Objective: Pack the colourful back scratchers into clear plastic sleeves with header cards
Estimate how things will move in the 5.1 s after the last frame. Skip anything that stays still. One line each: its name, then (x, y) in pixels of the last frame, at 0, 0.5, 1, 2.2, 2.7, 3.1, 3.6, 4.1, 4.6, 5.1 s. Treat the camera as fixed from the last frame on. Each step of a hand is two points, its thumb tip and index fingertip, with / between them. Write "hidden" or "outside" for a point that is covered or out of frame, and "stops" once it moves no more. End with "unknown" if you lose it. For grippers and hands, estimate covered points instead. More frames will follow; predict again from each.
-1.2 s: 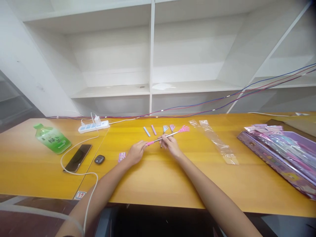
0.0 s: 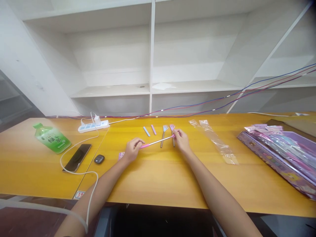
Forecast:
pink telescopic back scratcher: (159, 141) (155, 143) (155, 144) (152, 146) (152, 146) (152, 146) (152, 146) (150, 143) (154, 139) (170, 148)
left hand: (141, 142)/(144, 145) (136, 140)/(139, 142) (138, 142)/(141, 145) (137, 143)/(141, 145) (138, 143)/(142, 145) (138, 142)/(142, 145) (139, 143)/(142, 145) (144, 147)/(141, 147) (138, 143)/(133, 144) (113, 151)/(107, 153)
right hand: (173, 129)/(174, 134) (171, 130)/(171, 138) (169, 132)/(169, 140) (163, 136)/(163, 143) (163, 137)/(162, 144) (163, 137)/(162, 144) (162, 137)/(162, 144) (156, 146)/(158, 141) (174, 139)/(172, 140) unknown

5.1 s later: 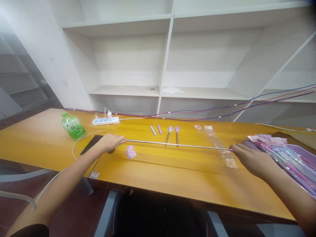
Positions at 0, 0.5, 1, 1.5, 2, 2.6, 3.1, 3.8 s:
pink telescopic back scratcher: (175, 145) (178, 147) (163, 152) (163, 155) (166, 149) (173, 149) (175, 156) (174, 148)
left hand: (125, 142)/(119, 143) (124, 145)/(119, 146) (160, 155)/(154, 154) (156, 155)/(154, 155) (157, 149)/(156, 150) (119, 140)/(119, 143) (123, 147)/(121, 149) (122, 141)/(122, 142)

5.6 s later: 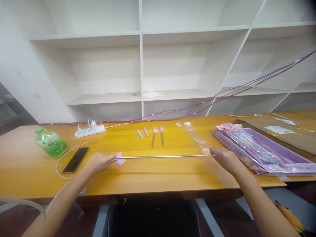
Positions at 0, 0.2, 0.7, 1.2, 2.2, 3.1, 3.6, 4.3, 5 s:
pink telescopic back scratcher: (165, 157) (166, 158) (167, 159) (159, 156) (152, 151) (153, 149) (152, 147) (151, 149) (151, 143)
clear plastic sleeve: (197, 138) (197, 138) (197, 138) (197, 138) (197, 138) (197, 138) (197, 138) (198, 140) (201, 127)
left hand: (114, 160)/(112, 161) (115, 161)/(112, 161) (108, 150)/(111, 156) (130, 153)/(133, 155) (148, 154)/(148, 154) (146, 153)/(147, 154) (144, 153)/(145, 153) (144, 153)/(144, 153) (145, 149)/(145, 151)
right hand: (217, 154)/(217, 158) (217, 157)/(220, 161) (220, 155)/(231, 163) (188, 154)/(187, 157) (158, 149)/(160, 152) (162, 145)/(161, 144) (161, 144)/(160, 144) (195, 141)/(205, 139) (205, 134)/(208, 135)

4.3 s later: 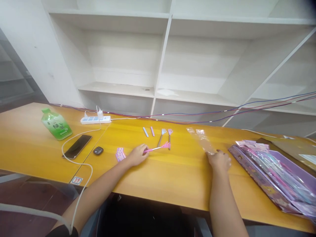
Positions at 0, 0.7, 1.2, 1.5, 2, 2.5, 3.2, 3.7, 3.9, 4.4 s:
pink telescopic back scratcher: (156, 149) (157, 143) (157, 140) (157, 138) (162, 139) (152, 142) (152, 158) (151, 160) (152, 159) (154, 159)
clear plastic sleeve: (210, 150) (219, 137) (166, 126) (147, 127) (149, 135) (145, 140) (143, 143) (134, 135) (132, 137) (138, 138)
right hand: (205, 150)/(217, 150) (222, 146)/(224, 147) (164, 136)/(169, 137) (160, 141)/(161, 142) (161, 139)/(158, 142) (148, 151)/(148, 148) (155, 149)/(152, 149) (157, 153)/(149, 152) (157, 152)/(149, 149) (155, 152)/(148, 145)

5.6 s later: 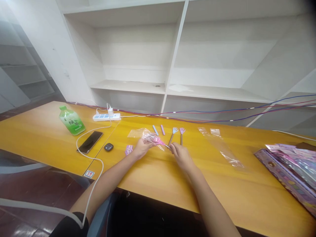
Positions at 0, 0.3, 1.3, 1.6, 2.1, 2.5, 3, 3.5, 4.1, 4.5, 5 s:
pink telescopic back scratcher: (167, 146) (165, 148) (154, 143) (150, 141) (148, 141) (147, 141) (147, 141) (145, 137) (148, 137) (151, 139) (155, 140)
clear plastic sleeve: (146, 137) (147, 137) (144, 139) (146, 141) (144, 140) (145, 140) (145, 140) (143, 136) (146, 136) (149, 138) (153, 138)
left hand: (156, 144)/(156, 135) (160, 147)/(159, 139) (160, 149)/(159, 144) (163, 151)/(163, 148) (162, 152)/(161, 148) (164, 154)/(162, 152) (157, 142)/(159, 144) (155, 141)/(153, 139) (161, 149)/(161, 148) (165, 155)/(163, 151) (165, 157)/(163, 153)
right hand: (171, 145)/(172, 152) (167, 145)/(167, 147) (164, 148)/(168, 150) (163, 149)/(163, 149) (166, 147)/(164, 148) (161, 152)/(162, 149) (163, 150)/(163, 146) (165, 150)/(163, 148) (162, 149)/(162, 150) (162, 149)/(163, 146) (163, 149)/(162, 145)

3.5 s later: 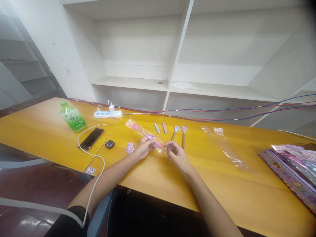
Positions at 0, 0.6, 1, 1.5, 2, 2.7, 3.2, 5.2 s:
pink telescopic back scratcher: (147, 135) (149, 135) (153, 137) (156, 138) (157, 135) (161, 138) (162, 143) (151, 170)
clear plastic sleeve: (144, 134) (148, 134) (151, 135) (155, 136) (155, 133) (160, 135) (162, 140) (150, 166)
left hand: (157, 139)/(155, 137) (163, 147)/(163, 147) (166, 154)/(165, 149) (167, 155)/(165, 151) (165, 153)/(165, 153) (165, 155)/(166, 156) (161, 146)/(160, 150) (155, 140)/(154, 133)
right hand: (167, 148)/(165, 147) (164, 148)/(163, 149) (164, 147)/(165, 144) (165, 147)/(164, 144) (164, 147)/(167, 152) (165, 148)/(167, 156) (162, 149)/(162, 152) (146, 154)/(146, 144)

